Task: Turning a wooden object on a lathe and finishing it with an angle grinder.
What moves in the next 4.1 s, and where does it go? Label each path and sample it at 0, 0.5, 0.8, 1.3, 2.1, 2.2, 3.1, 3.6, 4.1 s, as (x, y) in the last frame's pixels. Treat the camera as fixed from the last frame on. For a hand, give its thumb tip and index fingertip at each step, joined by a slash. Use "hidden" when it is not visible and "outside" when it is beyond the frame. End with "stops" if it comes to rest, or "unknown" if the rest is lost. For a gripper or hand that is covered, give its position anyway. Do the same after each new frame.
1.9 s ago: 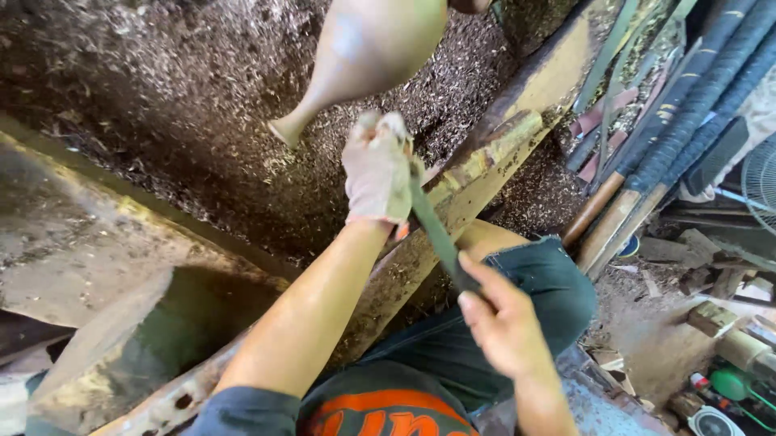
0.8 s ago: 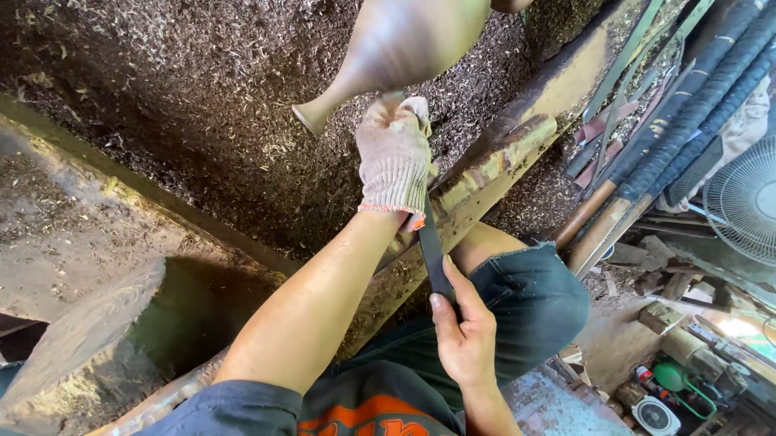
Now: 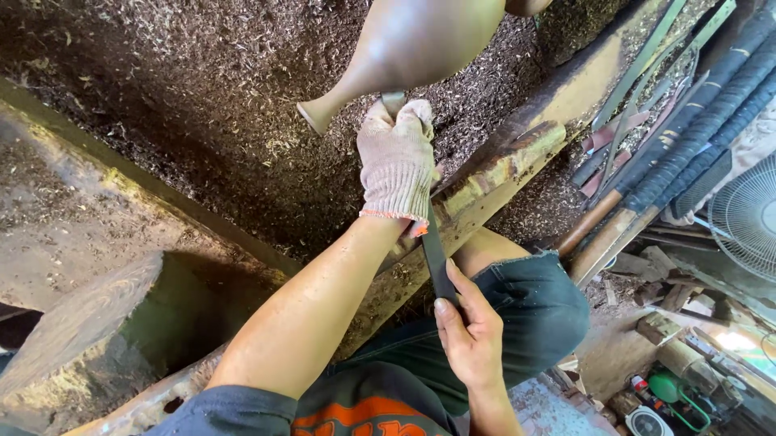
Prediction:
long flat steel scraper: (427, 220) (433, 219) (437, 219) (447, 221) (447, 217) (449, 215) (461, 205) (470, 192) (469, 193)
left hand: (418, 105)/(420, 105) (428, 101)/(437, 107) (440, 100)/(446, 109) (402, 114)/(412, 116) (416, 107)/(426, 112) (421, 105)/(433, 111) (445, 95)/(455, 108) (421, 94)/(433, 95) (436, 89)/(443, 94)
right hand: (439, 303)/(448, 265) (437, 299)/(452, 266) (436, 297)/(453, 266) (477, 283)/(468, 241) (472, 286)/(472, 246) (470, 286)/(473, 248) (480, 283)/(489, 253) (505, 261)/(502, 224) (494, 263)/(499, 232)

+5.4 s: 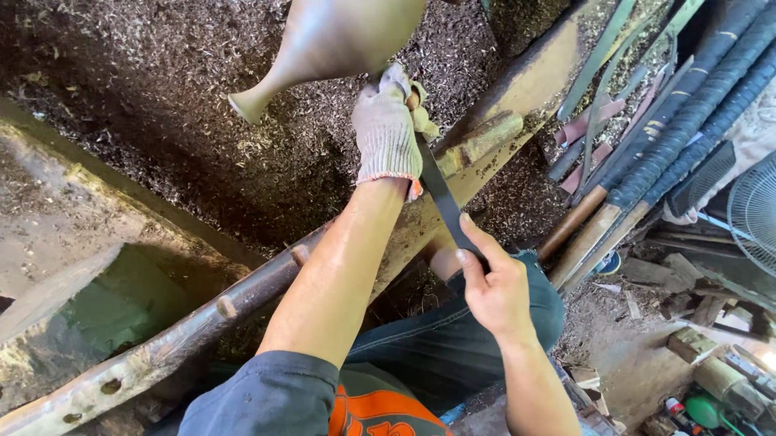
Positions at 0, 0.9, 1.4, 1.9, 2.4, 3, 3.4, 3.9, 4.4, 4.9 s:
long flat steel scraper: (434, 179) (421, 207) (504, 223) (624, 116) (602, 67) stops
dark narrow steel chisel: hidden hidden hidden hidden hidden (652, 96) (638, 115) (464, 184) (398, 153) (394, 166)
notched wooden tool-rest pole: (274, 276) (274, 276) (274, 276) (274, 276) (274, 276) (274, 276) (270, 272) (253, 273) (284, 250) (279, 257)
left hand: (393, 68)/(402, 80) (365, 87)/(327, 60) (309, 61)/(281, 2) (274, 49)/(275, 51) (286, 52)/(298, 50) (392, 66)/outside (341, 240)/(351, 179) (306, 257)/(322, 186) (393, 79)/(403, 86) (383, 85)/(394, 91)
right hand: (459, 251)/(464, 219) (464, 299)/(465, 261) (512, 331)/(520, 289) (583, 163)/(595, 149) (596, 149)/(600, 139) (593, 134)/(617, 145) (606, 143)/(618, 145) (450, 254)/(470, 212) (408, 209)/(416, 170) (401, 208)/(409, 170)

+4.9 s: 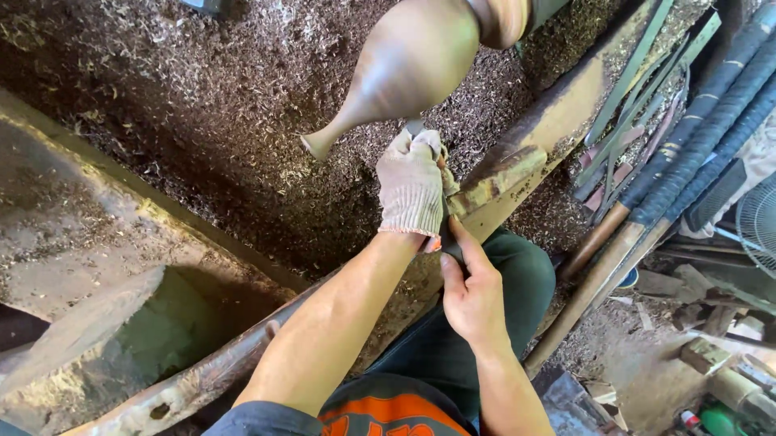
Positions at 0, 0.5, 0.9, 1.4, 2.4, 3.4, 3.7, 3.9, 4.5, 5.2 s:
dark narrow steel chisel: (441, 218) (426, 222) (418, 224) (413, 219) (400, 213) (402, 213) (405, 211) (403, 212) (403, 207) (339, 243)
left hand: (427, 140)/(440, 146) (403, 135)/(412, 134) (389, 136)/(396, 131) (406, 131)/(416, 138) (375, 133)/(386, 133) (378, 132)/(388, 131) (383, 127)/(394, 129) (384, 128)/(397, 130) (395, 122)/(407, 127) (337, 171)/(343, 176)
right hand: (446, 255)/(454, 220) (436, 258)/(436, 219) (435, 257)/(433, 217) (420, 258)/(426, 220) (416, 258)/(411, 229) (418, 258)/(412, 230) (417, 256)/(411, 236) (414, 254)/(410, 228) (412, 248)/(412, 219) (363, 301)/(365, 257)

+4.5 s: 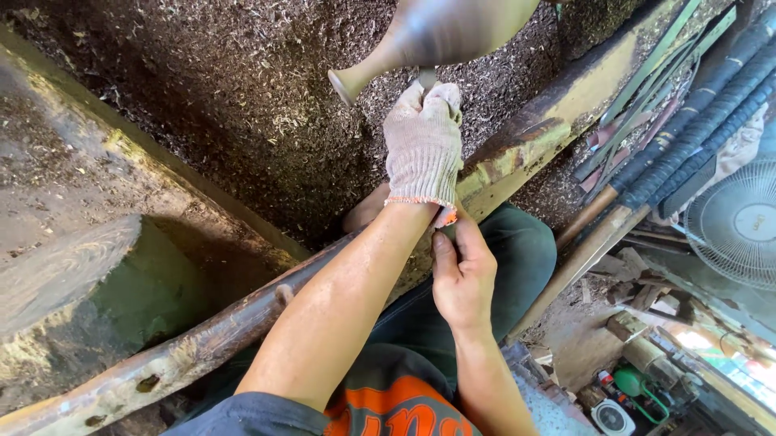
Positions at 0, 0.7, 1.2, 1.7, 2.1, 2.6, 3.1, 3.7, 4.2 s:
dark narrow steel chisel: (441, 190) (378, 222) (358, 232) (349, 231) (346, 234) (337, 238) (369, 229) (642, 178) hidden
round-nosed flat steel scraper: (652, 58) (652, 58) (652, 58) (652, 58) (652, 58) (652, 58) (652, 58) (652, 58) (610, 68)
left hand: (445, 91)/(459, 99) (376, 139)/(382, 145) (362, 123)/(374, 120) (357, 126)/(359, 109) (354, 122)/(350, 113) (361, 125)/(351, 122) (310, 97)/(304, 80) (243, 48)/(235, 30) (298, 88)/(290, 44)
right hand: (440, 234)/(444, 203) (389, 288)/(399, 241) (343, 289)/(368, 236) (334, 290)/(360, 230) (338, 285)/(355, 227) (337, 289)/(352, 234) (390, 314)/(400, 257) (620, 197)/(633, 183) (643, 77)/(656, 73)

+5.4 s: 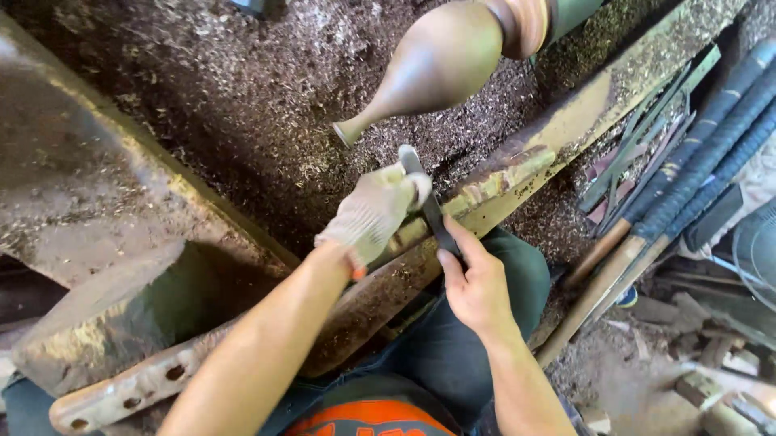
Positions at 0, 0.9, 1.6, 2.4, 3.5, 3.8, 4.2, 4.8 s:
round-nosed flat steel scraper: (430, 212) (429, 183) (425, 181) (419, 187) (422, 184) (420, 183) stops
left hand: (424, 183)/(428, 184) (424, 129)/(429, 136) (412, 130)/(421, 132) (405, 130)/(409, 129) (418, 129)/(424, 134) (416, 128)/(420, 133) (412, 130)/(415, 133) (399, 133)/(402, 131)
right hand: (444, 253)/(454, 217) (442, 244)/(450, 212) (439, 241)/(446, 210) (439, 240)/(443, 210) (435, 239)/(437, 209) (434, 238)/(435, 208) stops

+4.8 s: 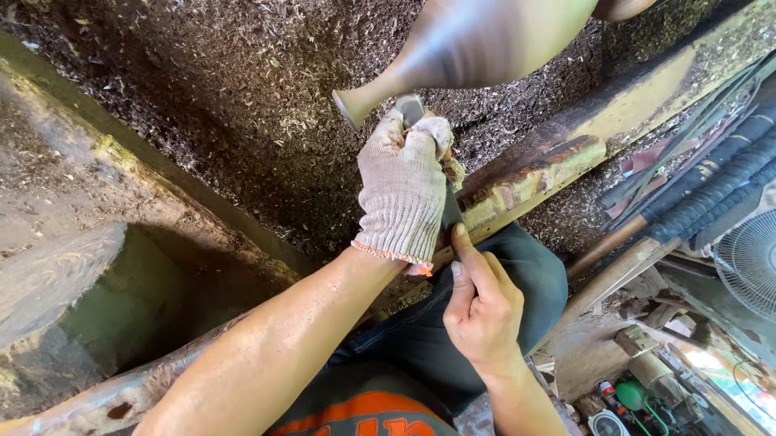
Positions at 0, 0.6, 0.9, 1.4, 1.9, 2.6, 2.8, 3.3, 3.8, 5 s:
round-nosed flat steel scraper: (446, 202) (443, 202) (441, 201) (438, 201) (440, 199) (443, 201) (445, 201) (449, 202) (448, 241) (426, 211)
left hand: (433, 125)/(438, 123) (427, 127)/(433, 126) (424, 126)/(428, 123) (416, 124)/(417, 126) (414, 122)/(419, 124) (430, 116)/(432, 121) (435, 116)/(438, 122) (451, 113)/(454, 119) (403, 164)/(387, 126) (387, 148)/(385, 149)
right hand: (462, 261)/(459, 227) (463, 260)/(458, 225) (462, 260)/(457, 225) (463, 258)/(456, 225) (462, 258)/(455, 224) (458, 260)/(457, 225) (458, 259)/(457, 225) (455, 260)/(459, 226) (479, 308)/(488, 278) (471, 259)/(458, 229)

